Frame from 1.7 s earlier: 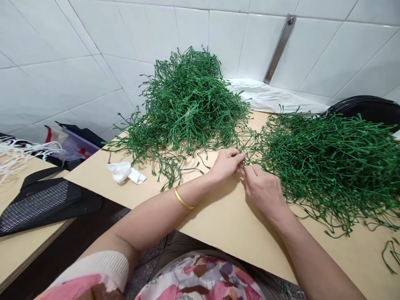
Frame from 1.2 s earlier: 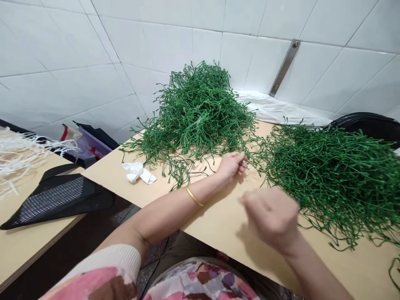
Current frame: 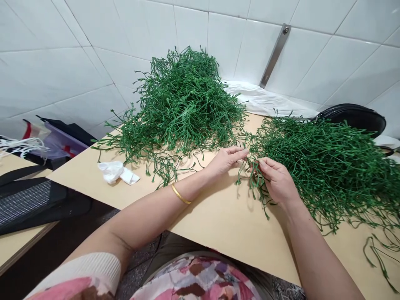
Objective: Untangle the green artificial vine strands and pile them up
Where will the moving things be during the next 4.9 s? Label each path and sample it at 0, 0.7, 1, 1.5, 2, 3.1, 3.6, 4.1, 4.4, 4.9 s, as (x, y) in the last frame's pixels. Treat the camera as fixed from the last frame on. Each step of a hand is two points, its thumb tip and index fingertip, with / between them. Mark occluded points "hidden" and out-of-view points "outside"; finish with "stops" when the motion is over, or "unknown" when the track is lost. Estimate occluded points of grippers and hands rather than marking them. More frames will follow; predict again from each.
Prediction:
small tangle of green vine strands: (251, 171) (233, 161) (232, 160) (239, 166) (243, 168) (245, 169) (244, 168) (246, 169) (245, 172) (234, 162)
left hand: (250, 150)/(247, 156) (241, 143)/(231, 149) (238, 141)/(229, 148) (245, 149)/(238, 155) (249, 163)/(244, 160) (255, 160)/(244, 165) (255, 162)/(246, 166) (254, 162)/(247, 169) (256, 161)/(246, 172) (241, 142)/(241, 157)
right hand: (258, 161)/(255, 167) (246, 180)/(246, 183) (257, 171)/(256, 173) (249, 169)/(241, 164) (243, 167)/(240, 167) (259, 164)/(256, 173) (251, 162)/(250, 170) (246, 168)/(248, 170) (250, 167)/(250, 174) (287, 157)/(286, 166)

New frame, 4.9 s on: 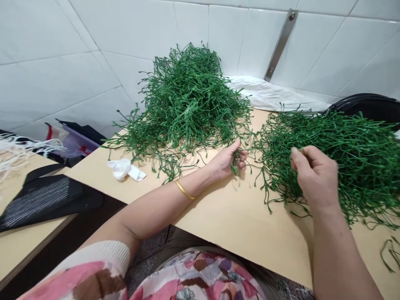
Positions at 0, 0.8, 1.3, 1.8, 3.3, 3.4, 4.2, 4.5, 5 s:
small tangle of green vine strands: (236, 159) (242, 161) (244, 165) (250, 166) (247, 167) (247, 166) (245, 164) (247, 164) (242, 164)
left hand: (244, 139)/(244, 154) (247, 146)/(253, 152) (249, 155)/(247, 155) (252, 157)/(243, 158) (255, 158)/(246, 160) (254, 156)/(244, 160) (254, 154)/(245, 157) (257, 158)/(249, 162) (250, 162)/(247, 167)
right hand: (292, 153)/(291, 163) (248, 169)/(243, 165) (244, 169)/(249, 163) (256, 163)/(255, 166) (252, 166)/(248, 164) (250, 166)/(246, 166) (254, 164)/(253, 170) (254, 165)/(251, 170) (250, 167)/(246, 171)

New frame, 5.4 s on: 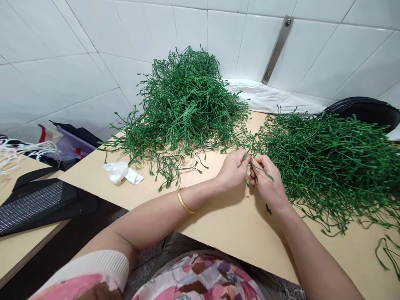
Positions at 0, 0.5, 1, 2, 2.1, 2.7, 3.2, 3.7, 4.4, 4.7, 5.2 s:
small tangle of green vine strands: (249, 164) (240, 164) (239, 170) (235, 164) (237, 162) (238, 170) (254, 170) (249, 166) (245, 164) stops
left hand: (251, 156)/(244, 165) (245, 157)/(242, 162) (248, 157)/(244, 161) (241, 152)/(240, 153) (240, 148)/(242, 150) (241, 145)/(257, 153) (255, 157)/(248, 163) (249, 163)/(244, 161) (245, 160)/(241, 157) (245, 158)/(239, 157) (249, 166)/(246, 161)
right hand: (253, 162)/(253, 170) (294, 155)/(294, 151) (248, 167)/(246, 161) (243, 176)/(250, 189) (258, 170)/(263, 183) (244, 173)/(240, 168) (258, 165)/(253, 166) (260, 163)/(256, 167) (266, 159)/(267, 163) (268, 157)/(265, 166) (274, 155)/(269, 163)

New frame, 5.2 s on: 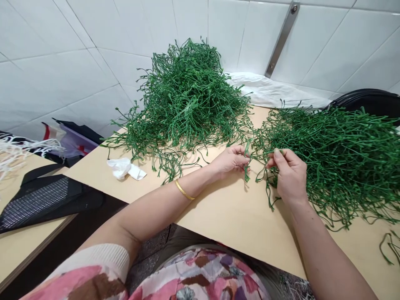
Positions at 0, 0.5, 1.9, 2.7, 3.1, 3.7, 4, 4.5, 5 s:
small tangle of green vine strands: (247, 162) (246, 167) (257, 161) (244, 162) (238, 154) (249, 159) stops
left hand: (252, 162)/(248, 157) (248, 166)/(248, 161) (256, 154)/(260, 154) (252, 152)/(244, 154) (242, 142)/(235, 142) (250, 149)/(245, 149) (252, 160)/(251, 157) (252, 164)/(250, 157) (249, 162)/(248, 155)
right hand: (277, 150)/(271, 159) (290, 147)/(283, 152) (258, 157)/(255, 168) (253, 164)/(246, 158) (256, 163)/(255, 166) (252, 162)/(248, 151) (252, 164)/(250, 158) (253, 164)/(251, 158) (254, 164)/(247, 158)

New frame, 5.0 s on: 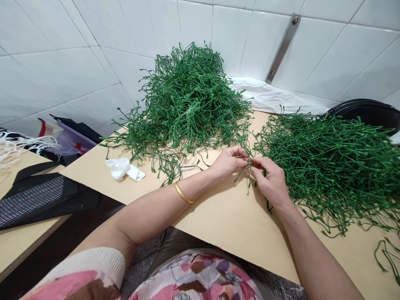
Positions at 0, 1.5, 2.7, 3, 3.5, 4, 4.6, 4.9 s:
small tangle of green vine strands: (248, 165) (254, 164) (254, 166) (258, 164) (254, 160) (253, 158) (247, 162) (247, 169)
left hand: (249, 165)/(248, 159) (257, 168)/(253, 166) (257, 167)/(255, 163) (260, 163)/(259, 165) (257, 154)/(253, 162) (259, 155)/(258, 161) (246, 149)/(250, 152) (251, 155)/(249, 163)
right hand: (253, 167)/(247, 161) (257, 163)/(257, 171) (255, 164)/(250, 158) (260, 163)/(254, 159) (256, 166)/(252, 163) (253, 166)/(250, 168) (250, 166)/(244, 166) (245, 174)/(243, 181)

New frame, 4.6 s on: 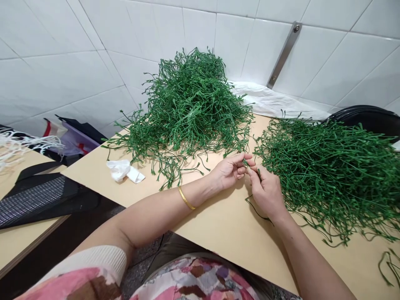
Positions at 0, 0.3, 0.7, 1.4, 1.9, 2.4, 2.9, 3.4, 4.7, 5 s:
green vine strand: (256, 210) (256, 210) (256, 210) (250, 178) (242, 168) (239, 177) (237, 194) (238, 207) stops
small tangle of green vine strands: hidden hidden (247, 148) (247, 148) (247, 148) (247, 148) (247, 148) (242, 159) stops
left hand: (247, 154)/(251, 157) (252, 160)/(249, 168) (245, 148)/(249, 157) (247, 145)/(243, 157) (239, 133)/(242, 143) (230, 161)/(233, 163) (243, 177)/(238, 185) (241, 167)/(235, 176) (246, 164)/(239, 163) (247, 163)/(239, 164)
right hand: (250, 171)/(244, 170) (245, 179)/(243, 186) (248, 192)/(249, 194) (253, 176)/(262, 170) (256, 165)/(249, 173) (247, 163)/(238, 172) (241, 170)/(235, 174) (239, 173)/(240, 178) (255, 161)/(253, 160) (251, 167)/(248, 165)

